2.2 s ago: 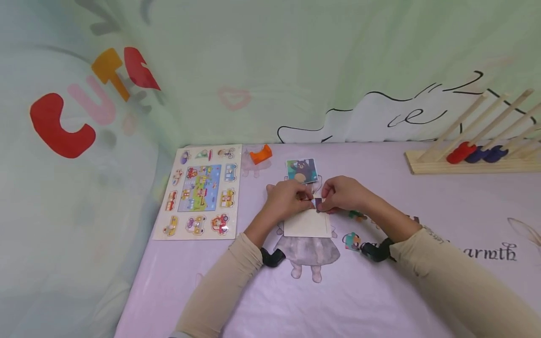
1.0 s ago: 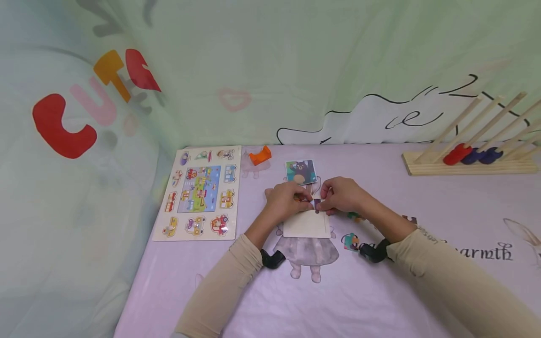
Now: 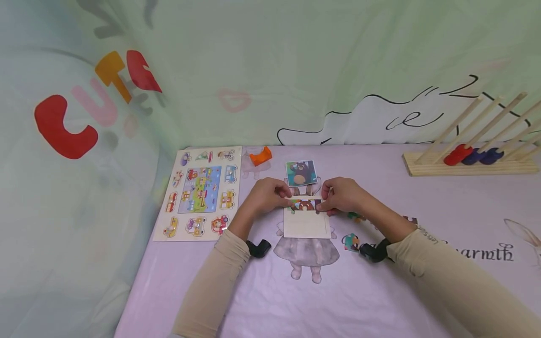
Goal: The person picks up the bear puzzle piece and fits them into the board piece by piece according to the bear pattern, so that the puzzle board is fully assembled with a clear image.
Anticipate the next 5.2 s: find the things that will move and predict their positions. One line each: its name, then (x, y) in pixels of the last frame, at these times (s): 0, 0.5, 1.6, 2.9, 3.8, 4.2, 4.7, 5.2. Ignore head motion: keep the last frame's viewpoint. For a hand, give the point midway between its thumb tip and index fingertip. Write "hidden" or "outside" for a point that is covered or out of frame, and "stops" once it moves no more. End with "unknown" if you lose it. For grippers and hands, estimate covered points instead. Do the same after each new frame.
green and teal bear puzzle piece: (355, 217) (355, 217) (355, 217) (357, 217) (358, 214) (358, 212) (348, 207) (326, 208)
right hand: (333, 204) (336, 203) (368, 211) (368, 215) (371, 211) (369, 208) (357, 202) (339, 204)

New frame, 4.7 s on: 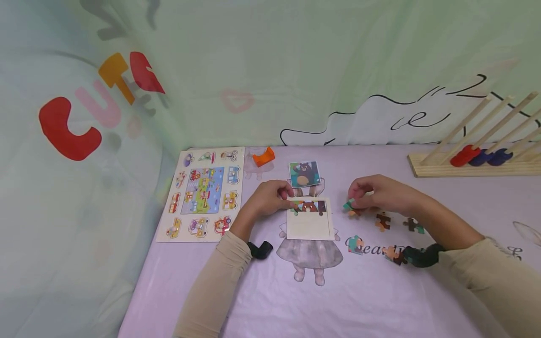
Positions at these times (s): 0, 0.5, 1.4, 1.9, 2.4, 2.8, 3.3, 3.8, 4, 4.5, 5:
green and teal bear puzzle piece: (352, 208) (330, 210) (304, 213) (299, 216) stops
right hand: (361, 203) (343, 206) (320, 211) stops

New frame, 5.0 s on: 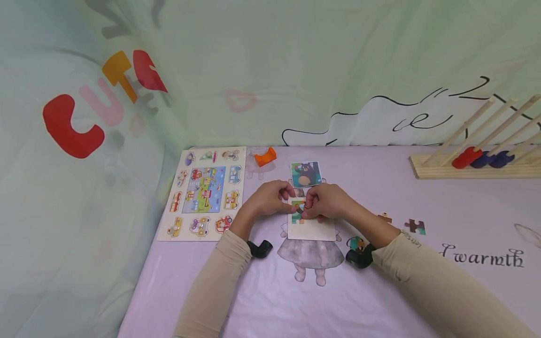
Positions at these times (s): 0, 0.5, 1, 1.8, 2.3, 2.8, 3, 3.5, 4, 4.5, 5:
brown and orange bear puzzle piece: (385, 217) (385, 217) (385, 217) (385, 217) (385, 217) (384, 224) (384, 224) (384, 224) (385, 223) (372, 220) (349, 219)
right hand: (319, 212) (318, 213) (319, 213) (363, 203) (390, 215) (395, 220) (395, 220) (394, 218) (395, 218) (385, 213) (361, 213)

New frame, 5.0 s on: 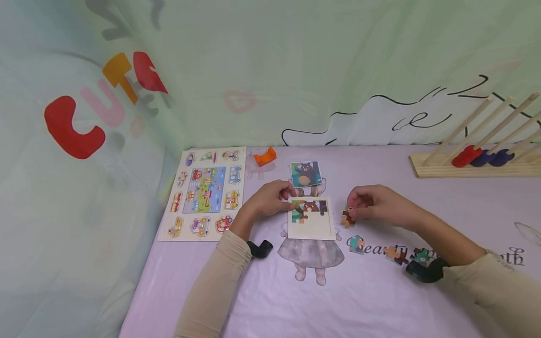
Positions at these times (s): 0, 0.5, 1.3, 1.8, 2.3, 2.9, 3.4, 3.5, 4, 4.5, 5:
brown and orange bear puzzle piece: (348, 218) (326, 220) (310, 215) stops
right hand: (360, 212) (338, 211) (325, 209) (323, 210) (324, 210) (327, 209) (329, 215) stops

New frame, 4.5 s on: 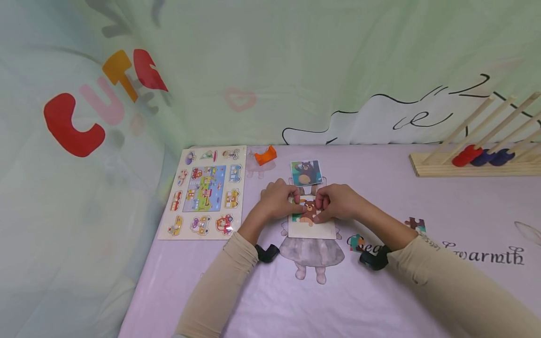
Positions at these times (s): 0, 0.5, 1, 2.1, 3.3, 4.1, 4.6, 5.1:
dark brown and teal bear puzzle piece: (416, 223) (416, 223) (416, 223) (416, 223) (415, 224) (414, 222) (412, 222) (393, 220)
right hand: (329, 214) (329, 214) (328, 211) (353, 207) (417, 221) (419, 222) (415, 220) (398, 217)

